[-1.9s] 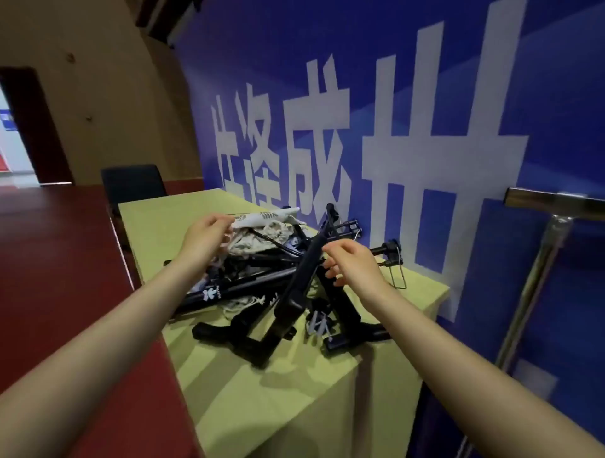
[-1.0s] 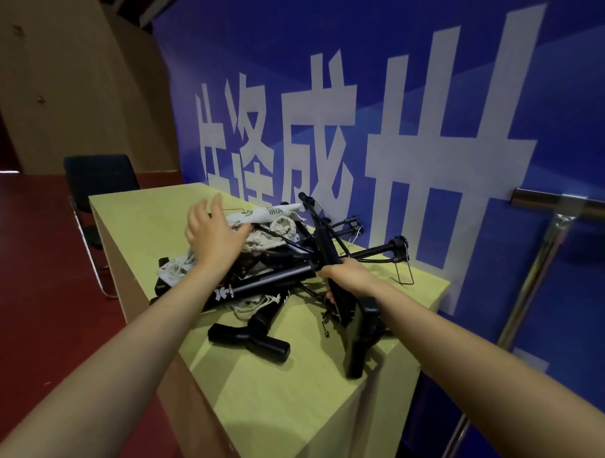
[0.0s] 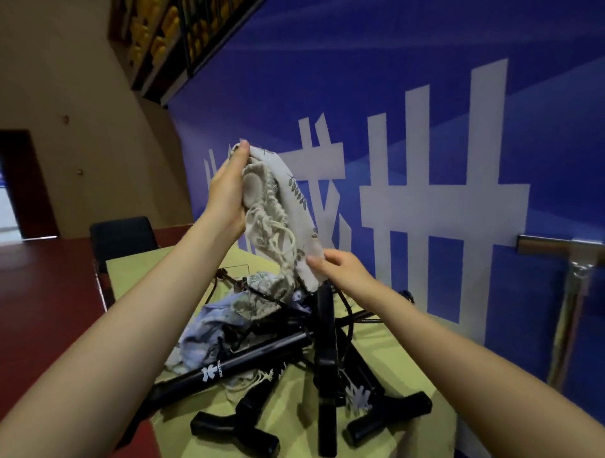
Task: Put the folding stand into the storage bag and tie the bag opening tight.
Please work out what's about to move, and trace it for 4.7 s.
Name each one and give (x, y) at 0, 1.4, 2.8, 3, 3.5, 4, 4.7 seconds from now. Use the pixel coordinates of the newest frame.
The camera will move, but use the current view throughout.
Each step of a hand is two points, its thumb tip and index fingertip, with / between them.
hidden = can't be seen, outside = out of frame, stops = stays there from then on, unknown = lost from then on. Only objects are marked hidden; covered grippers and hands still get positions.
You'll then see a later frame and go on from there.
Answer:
white leaf-print drawstring bag: (276, 212) outside outside outside outside outside outside
left hand: (253, 146)/(264, 161) (505, 362)/(509, 355) (418, 418)/(423, 423) (353, 453)/outside (208, 449)/outside (217, 434)/(231, 444) (235, 424)/(255, 438)
right hand: (307, 255)/(305, 259) (505, 372)/(499, 375) (482, 388)/(474, 401) (417, 419)/(414, 432) (302, 445)/(283, 437) (316, 411)/(331, 421) outside

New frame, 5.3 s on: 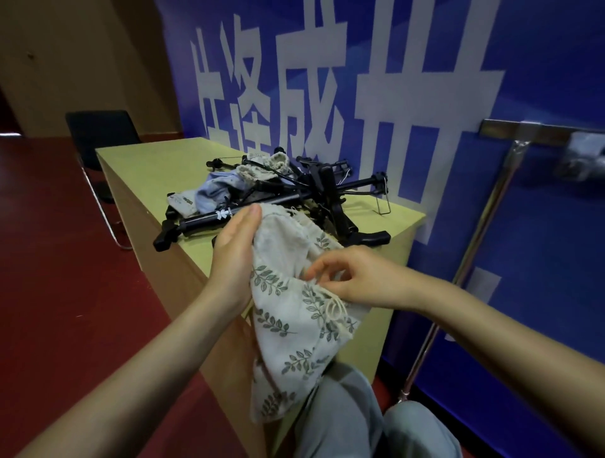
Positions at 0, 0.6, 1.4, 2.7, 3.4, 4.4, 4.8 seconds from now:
white leaf-print drawstring bag: (295, 312) (313, 265) (243, 193) (226, 180) (264, 197) stops
black T-handled pump (folding stand): (321, 187) (321, 187) (319, 175) (344, 116) (381, 111) (374, 163) (373, 169)
left hand: (257, 207)/(271, 203) (234, 160)/(246, 162) (252, 153)/(255, 153) (287, 151)/(281, 144) (336, 108)/(344, 116) (237, 88)/(213, 98) (239, 109)/(246, 109)
right hand: (314, 285)/(301, 279) (336, 178)/(334, 196) (312, 148)/(321, 160) (347, 154)/(352, 120) (390, 160)/(394, 120) (425, 207)/(434, 206) (429, 211)/(436, 207)

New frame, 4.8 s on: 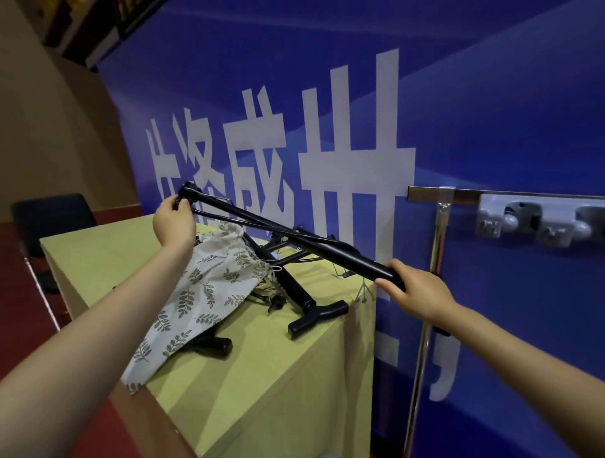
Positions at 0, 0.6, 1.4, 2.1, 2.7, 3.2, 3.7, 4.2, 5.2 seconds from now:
black T-handled pump (folding stand): (317, 246) (322, 246) (321, 245) (322, 265) (318, 260) (312, 257) (278, 250) (270, 252) (276, 229)
left hand: (181, 201)/(190, 199) (218, 192)/(226, 198) (260, 199)/(248, 172) (245, 213)/(263, 216) (245, 206)/(269, 213) (293, 210)/(291, 213) (239, 198)/(252, 211) (234, 194)/(254, 199) (291, 212)/(290, 220)
right hand: (377, 278)/(383, 271) (357, 272)/(360, 265) (361, 274)/(363, 264) (345, 281)/(353, 268) (338, 276)/(347, 277) (333, 261)/(333, 280) (337, 286)/(338, 307) (327, 290)/(320, 301) (346, 268)/(345, 281)

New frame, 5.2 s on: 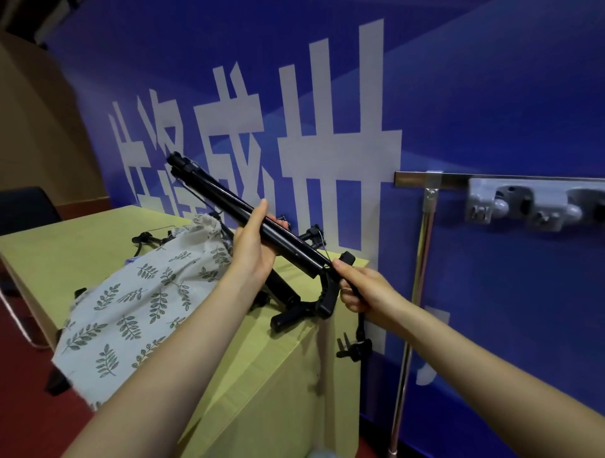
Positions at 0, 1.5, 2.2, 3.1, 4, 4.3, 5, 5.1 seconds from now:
white leaf-print drawstring bag: (142, 307) (134, 310) (166, 308) (165, 316) (208, 327) (210, 324) (256, 326) (274, 314)
black T-handled pump (folding stand): (255, 222) (304, 232) (292, 267) (276, 250) (267, 242) (260, 236) (274, 211) (277, 201)
left hand: (271, 203)/(270, 211) (241, 229)/(232, 231) (191, 221)/(191, 245) (201, 217)/(204, 241) (253, 227)/(247, 252) (250, 217)/(241, 251) (262, 197)/(280, 208) (248, 178)/(265, 187)
right hand: (332, 261)/(332, 275) (319, 259)/(321, 250) (317, 283)/(313, 276) (308, 253)/(293, 227) (281, 233)/(280, 207) (310, 205)/(298, 210) (286, 135)/(301, 142) (279, 145)/(293, 149)

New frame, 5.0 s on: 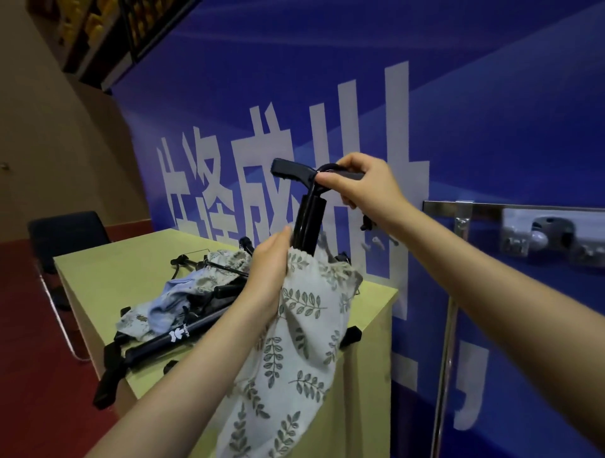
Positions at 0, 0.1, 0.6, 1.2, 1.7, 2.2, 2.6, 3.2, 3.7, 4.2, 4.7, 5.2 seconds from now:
white leaf-print drawstring bag: (288, 354) (305, 343) (292, 329) (300, 345) (319, 343) (365, 364) (374, 408) (397, 434) (404, 442) (409, 427) (421, 435) (430, 438)
black T-handled pump (folding stand): (304, 241) (308, 232) (294, 218) (280, 240) (304, 248) (361, 287) (387, 350) (418, 379) (437, 388) (446, 391) (441, 391) (453, 380)
left hand: (293, 227)/(311, 238) (281, 210)/(297, 217) (250, 195)/(260, 202) (244, 217)/(248, 225) (275, 225)/(271, 233) (343, 269)/(339, 287) (348, 333)/(366, 351) (381, 408)/(398, 400) (389, 393)/(390, 408) (372, 382)/(383, 363) (379, 422)/(385, 387) (368, 443)/(370, 431)
right hand: (317, 172)/(330, 177) (311, 182)/(324, 184) (297, 213)/(303, 204) (353, 234)/(347, 243) (349, 253)/(355, 270) (358, 249)/(351, 266) (382, 305)/(385, 316) (416, 323)/(417, 332) (435, 334)/(433, 343) (449, 333)/(446, 341) (441, 339)/(453, 355) (460, 332)/(466, 346)

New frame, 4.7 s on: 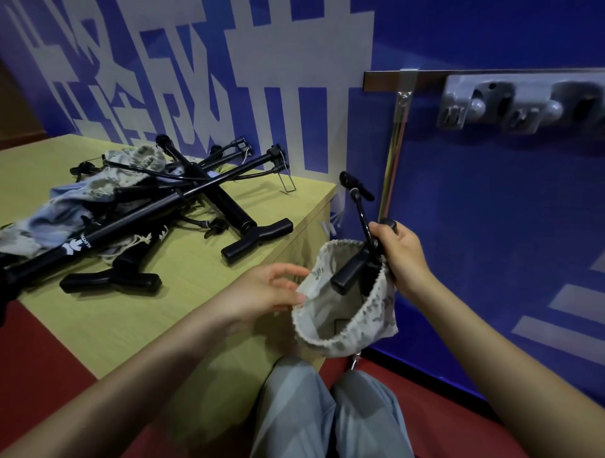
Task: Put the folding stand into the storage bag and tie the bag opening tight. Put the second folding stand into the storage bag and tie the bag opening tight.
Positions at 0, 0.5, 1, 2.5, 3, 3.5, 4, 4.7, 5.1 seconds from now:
white leaf-print drawstring bag: (342, 307) (350, 308) (334, 299) (289, 327) (283, 330) (259, 297) (213, 195) outside (51, 170)
black T-handled pump (folding stand): (364, 269) (376, 259) (345, 292) (312, 273) (282, 265) (260, 221) (105, 20) outside (79, 97)
left hand: (304, 302)/(312, 272) (294, 320)/(296, 311) (288, 247)/(290, 233) (295, 201)/(272, 129) (271, 226)/(278, 210) (243, 207)/(254, 219) (185, 131)/(217, 146) outside/(1, 73) (69, 133)/(44, 142)
right hand: (369, 223)/(378, 237) (387, 215)/(391, 228) (347, 257)/(361, 268) (303, 212)/(295, 226) (278, 190)/(287, 204) (269, 126)/(289, 139) outside (117, 80)/(104, 70) (157, 178)/(159, 174)

